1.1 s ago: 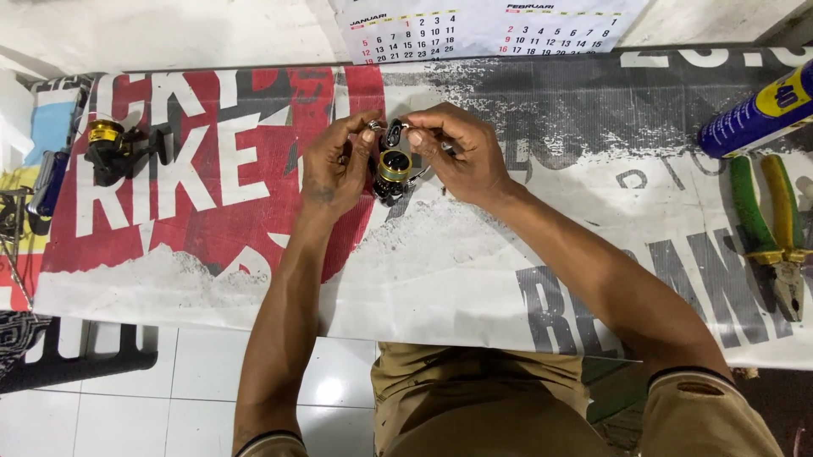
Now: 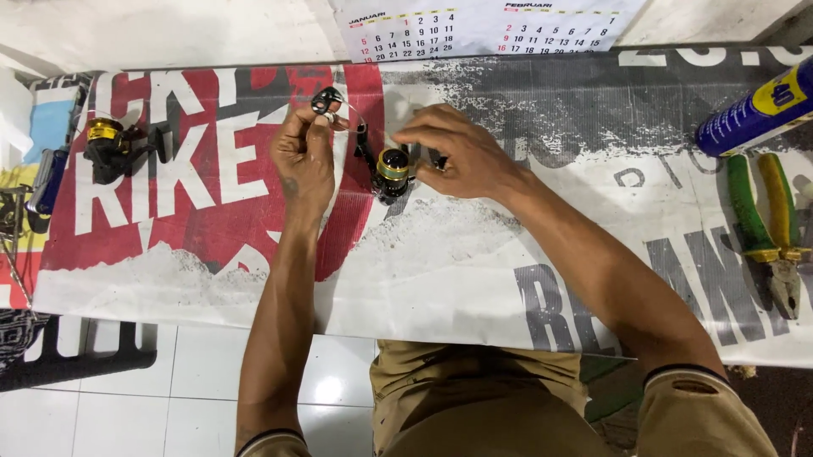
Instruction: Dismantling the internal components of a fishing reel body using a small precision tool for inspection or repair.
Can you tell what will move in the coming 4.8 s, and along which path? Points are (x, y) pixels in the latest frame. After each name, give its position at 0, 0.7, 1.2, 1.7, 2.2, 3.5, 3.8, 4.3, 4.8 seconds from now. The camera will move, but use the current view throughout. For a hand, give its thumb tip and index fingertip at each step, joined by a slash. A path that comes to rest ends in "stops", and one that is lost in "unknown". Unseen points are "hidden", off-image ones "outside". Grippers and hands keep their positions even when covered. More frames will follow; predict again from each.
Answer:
silver bail wire with black arm: (340, 107) (357, 120) (371, 115) (382, 148) (366, 143) (383, 143) (384, 114) (384, 108) (381, 101)
left hand: (323, 116)/(336, 109) (330, 122)/(340, 107) (359, 138)/(372, 133) (377, 144)/(384, 117) (387, 154)/(393, 146) (379, 136)/(383, 123) (354, 123)/(371, 140) (396, 162)/(381, 126) (370, 139)/(350, 87)
right hand: (417, 166)/(395, 137) (423, 164)/(411, 148) (394, 160)/(391, 115) (402, 165)/(389, 149) (401, 165)/(393, 151) (409, 164)/(407, 149) (409, 129)/(412, 128) (417, 113)/(424, 117) (418, 122)/(419, 121)

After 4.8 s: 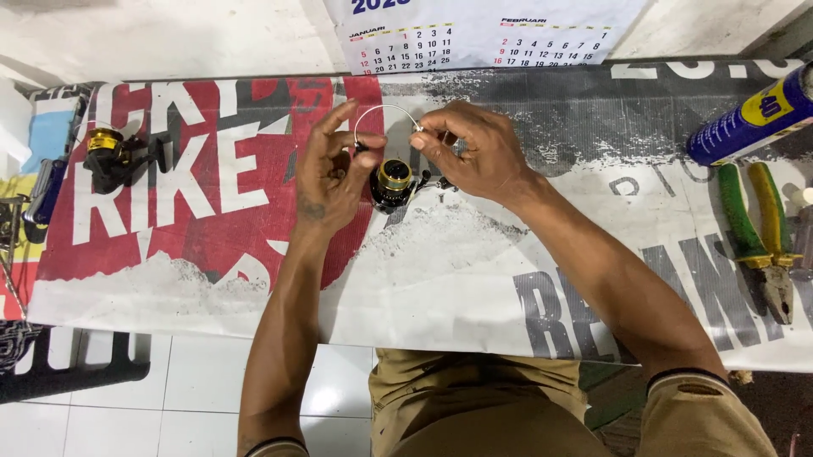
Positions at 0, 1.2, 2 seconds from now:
silver bail wire with black arm: (382, 112) (385, 123) (385, 160)
left hand: (372, 149)/(352, 98) (369, 151)/(356, 115) (361, 142)/(366, 122)
right hand: (418, 132)/(420, 132) (425, 140)/(407, 137) (417, 157)/(410, 147)

